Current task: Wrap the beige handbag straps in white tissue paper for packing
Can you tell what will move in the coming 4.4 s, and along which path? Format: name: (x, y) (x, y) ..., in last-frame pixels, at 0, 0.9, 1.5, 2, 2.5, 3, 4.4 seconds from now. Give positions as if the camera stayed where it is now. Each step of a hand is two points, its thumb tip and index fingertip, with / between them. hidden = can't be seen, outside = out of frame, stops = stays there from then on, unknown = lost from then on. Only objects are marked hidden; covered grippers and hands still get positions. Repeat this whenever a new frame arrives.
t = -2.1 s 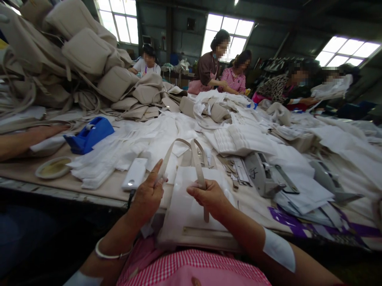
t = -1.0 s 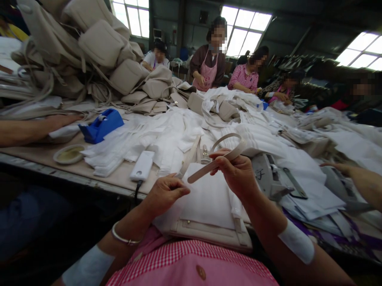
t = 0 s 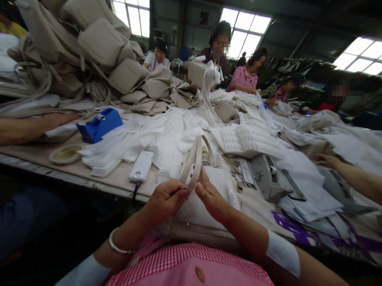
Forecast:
beige handbag strap: (196, 165) (202, 163) (208, 160) (207, 166) (202, 176) (200, 176) (195, 181)
white tissue paper sleeve: (173, 211) (173, 210) (173, 217) (182, 204) (187, 198) (188, 196) (188, 192)
left hand: (188, 192)/(190, 197) (186, 186)/(187, 187) (189, 189)/(190, 189) (188, 189)/(191, 189) (190, 187)/(193, 189) (191, 184)/(193, 186) (196, 171)/(198, 169)
right hand: (195, 183)/(188, 168) (190, 177)/(184, 175) (199, 170)/(185, 167) (200, 173)/(188, 167) (205, 165)/(192, 167) (204, 164)/(193, 167) (199, 170)/(193, 177)

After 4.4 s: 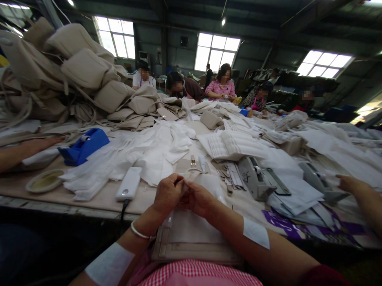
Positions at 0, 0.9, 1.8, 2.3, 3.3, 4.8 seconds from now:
beige handbag strap: (182, 191) (182, 188) (186, 179) (186, 178) (192, 173) (193, 169)
white tissue paper sleeve: (175, 203) (178, 197) (180, 188) (184, 183) (176, 193) (176, 185)
left hand: (182, 180)/(184, 178) (178, 187)/(177, 192) (177, 187)/(178, 191) (182, 180)/(184, 184) (185, 177)/(190, 175) (191, 166)/(187, 166)
right hand: (185, 179)/(180, 187) (188, 185)/(192, 179) (201, 176)/(190, 165) (198, 179)/(186, 171) (198, 180)/(198, 182) (203, 174)/(204, 173)

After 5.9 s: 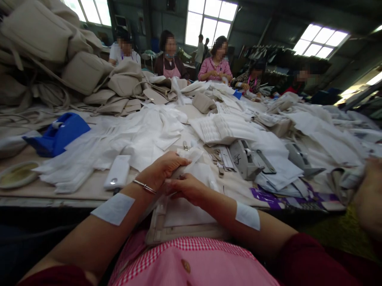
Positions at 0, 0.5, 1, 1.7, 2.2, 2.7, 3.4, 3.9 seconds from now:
beige handbag strap: (174, 175) (172, 178) (170, 174) (168, 179) (167, 193) (182, 177) (173, 194) (178, 166)
white tissue paper sleeve: (167, 184) (163, 191) (166, 188) (164, 191) (173, 181) (180, 173) (188, 165) (179, 155)
right hand: (166, 184)/(166, 186) (171, 184)/(167, 183) (183, 182)/(179, 179) (178, 188)/(172, 185) (173, 177)/(175, 175) (185, 159)/(187, 156) (181, 167)/(185, 174) (159, 184)/(159, 180)

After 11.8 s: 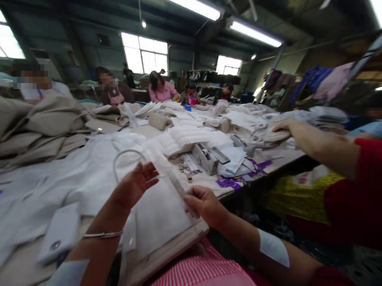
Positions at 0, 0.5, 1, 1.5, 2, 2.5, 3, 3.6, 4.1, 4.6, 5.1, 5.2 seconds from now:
beige handbag strap: (176, 183) (134, 192) (140, 205) (145, 198) (156, 197) (162, 187) (150, 188) (151, 193) (162, 189) (152, 190) (158, 193) (155, 200)
white tissue paper sleeve: (168, 171) (126, 180) (140, 197) (141, 187) (154, 183) (157, 180) (146, 179) (147, 182) (158, 182) (152, 183) (155, 190) (152, 193)
right hand: (184, 200)/(187, 205) (162, 208)/(160, 206) (159, 204)/(160, 213) (161, 201)/(166, 211) (165, 205)/(165, 208) (161, 203)/(165, 210) (159, 212)/(160, 219) (155, 210)/(163, 216) (161, 198)/(166, 206) (159, 211)/(161, 215) (155, 206)/(163, 209) (156, 212)/(163, 215)

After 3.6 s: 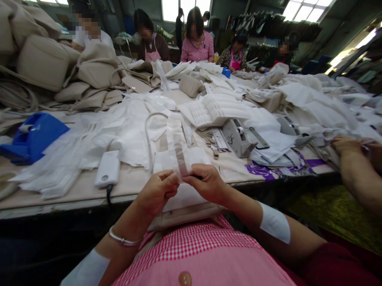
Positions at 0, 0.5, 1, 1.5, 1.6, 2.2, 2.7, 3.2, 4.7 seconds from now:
beige handbag strap: (180, 159) (192, 158) (180, 156) (187, 161) (183, 167) (184, 169) (185, 167) (188, 159) (190, 153)
white tissue paper sleeve: (177, 147) (189, 150) (181, 149) (184, 157) (181, 159) (184, 165) (184, 159) (189, 155) (189, 151)
left hand: (183, 176)/(181, 183) (185, 181)/(185, 186) (184, 170)/(183, 173) (186, 180)/(183, 185) (185, 174)/(181, 180) (185, 180)/(186, 183) (186, 165)/(183, 173) (188, 168)/(188, 171) (192, 159)/(192, 163)
right hand: (183, 177)/(190, 184) (192, 167)/(194, 176) (185, 178)/(186, 182) (184, 173)/(190, 178) (183, 178)/(189, 183) (187, 168)/(194, 173) (187, 172)/(188, 177) (186, 161)/(190, 166) (216, 168)/(215, 164)

